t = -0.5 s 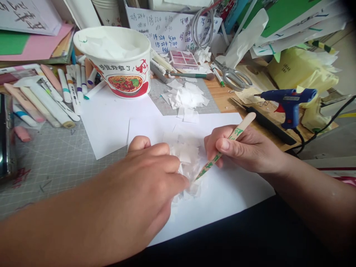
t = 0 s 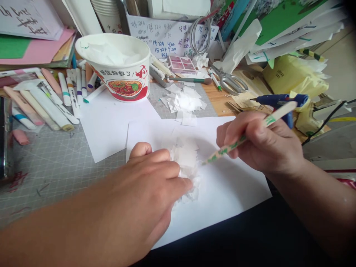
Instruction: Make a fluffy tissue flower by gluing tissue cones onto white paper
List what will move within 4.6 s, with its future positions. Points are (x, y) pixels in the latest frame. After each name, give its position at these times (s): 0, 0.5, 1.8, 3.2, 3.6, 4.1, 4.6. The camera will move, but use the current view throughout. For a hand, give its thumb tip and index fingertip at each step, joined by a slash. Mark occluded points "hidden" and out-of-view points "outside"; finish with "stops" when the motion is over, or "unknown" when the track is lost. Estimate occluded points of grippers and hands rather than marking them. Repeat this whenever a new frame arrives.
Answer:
pointed wooden stick with green print: (249, 134) (211, 152) (279, 166) (242, 152) (241, 152) (291, 105) (207, 103)
left hand: (171, 197)/(187, 199) (171, 200)/(193, 197) (169, 189)/(165, 204) (170, 181)/(175, 193) (171, 183)/(176, 195) (175, 199)/(181, 211) (178, 196)/(178, 206)
right hand: (254, 126)/(231, 144) (197, 173)/(198, 168) (240, 171)/(223, 181) (222, 154)/(215, 176) (217, 154)/(215, 176) (279, 97)/(257, 134) (202, 114)/(197, 108)

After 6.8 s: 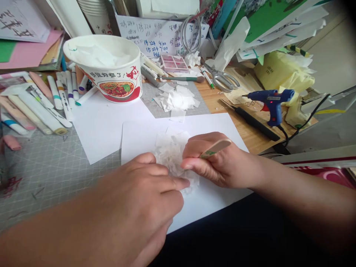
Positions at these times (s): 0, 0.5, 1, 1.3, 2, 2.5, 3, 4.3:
pointed wooden stick with green print: (210, 152) (233, 129) (232, 157) (218, 160) (246, 178) (245, 212) (262, 183) (255, 196)
small white tissue square: (190, 182) (192, 178) (184, 173) (180, 171) (180, 181) (185, 175) hidden hidden
left hand: (167, 211)/(172, 222) (163, 203)/(172, 217) (161, 170)/(167, 182) (166, 169)/(168, 181) (161, 174)/(162, 188) (156, 179)/(159, 188) (163, 186)/(171, 192) (164, 180)/(160, 192)
right hand: (178, 168)/(191, 171) (211, 122)/(209, 150) (203, 165)/(207, 174) (188, 167)/(197, 172) (215, 178)/(210, 179) (203, 198)/(201, 194) (222, 188)/(217, 187) (224, 203)/(212, 203)

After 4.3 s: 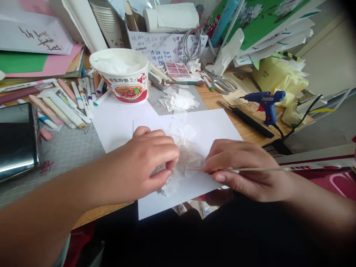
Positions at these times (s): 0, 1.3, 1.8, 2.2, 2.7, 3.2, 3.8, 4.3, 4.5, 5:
pointed wooden stick with green print: (236, 169) (229, 154) (217, 125) (195, 119) stops
blue hot glue gun: (268, 102) (268, 102) (268, 102) (268, 102) (262, 98) (280, 122) (226, 164) (226, 169) (227, 172) (226, 175)
white paper sheet: (200, 178) (200, 153) (191, 142) stops
fluffy white tissue flower: (181, 159) (173, 160) (168, 146) (174, 141) stops
left hand: (167, 164)/(164, 173) (151, 128)/(163, 123) (142, 118)/(152, 116) (141, 112)/(139, 112) (149, 128)/(153, 127) (167, 155)/(175, 160) (170, 157)/(170, 163) (165, 155)/(176, 152) (164, 155)/(173, 160) (164, 156)/(171, 163)
right hand: (214, 177)/(205, 178) (229, 170)/(223, 170) (219, 135)/(209, 134) (225, 109)/(212, 99) (254, 107)/(258, 111) (253, 131)/(252, 123) (223, 172)/(222, 174) (216, 167)/(222, 171) (216, 169)/(217, 172) (216, 170)/(223, 172)

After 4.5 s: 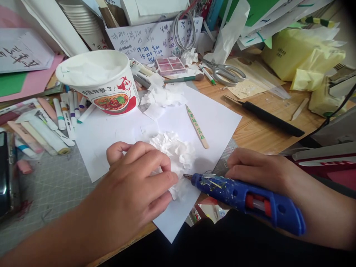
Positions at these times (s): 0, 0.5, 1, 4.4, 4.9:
blue hot glue gun: (248, 199) (247, 202) (248, 202) (238, 181) (240, 183)
left hand: (162, 181)/(173, 185) (162, 181)/(172, 188) (162, 181)/(171, 189) (317, 227)/(272, 201) unknown
right hand: (232, 196)/(233, 197) (232, 195)/(241, 196) (233, 193)/(242, 195) unknown

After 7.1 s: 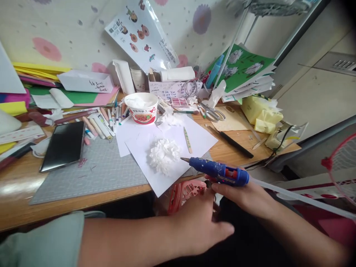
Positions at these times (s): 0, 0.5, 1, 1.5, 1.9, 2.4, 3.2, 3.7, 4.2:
blue hot glue gun: (219, 171) (205, 175) (206, 176) (207, 178) (207, 179) (206, 178) (205, 176) (207, 176) hidden
long translucent glue stick: (300, 198) (244, 188) (240, 187) (236, 187) (232, 186) (228, 187) (225, 187) (229, 187) hidden
right hand: (209, 185)/(207, 181) (201, 180)/(202, 181) unknown

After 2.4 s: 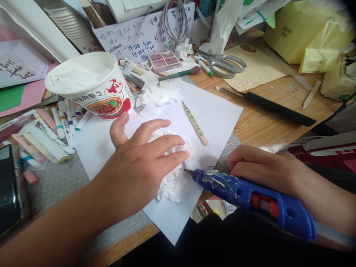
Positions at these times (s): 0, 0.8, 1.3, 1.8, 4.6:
blue hot glue gun: (253, 199) (250, 195) (251, 189) hidden hidden
long translucent glue stick: (335, 237) (326, 239) (330, 230) hidden hidden
left hand: (166, 153)/(187, 158) (161, 154)/(185, 158) (159, 154)/(185, 158) (159, 155)/(185, 157) (153, 158)/(184, 158)
right hand: (236, 189)/(245, 200) (234, 179)/(246, 193) (234, 183)/(244, 191) unknown

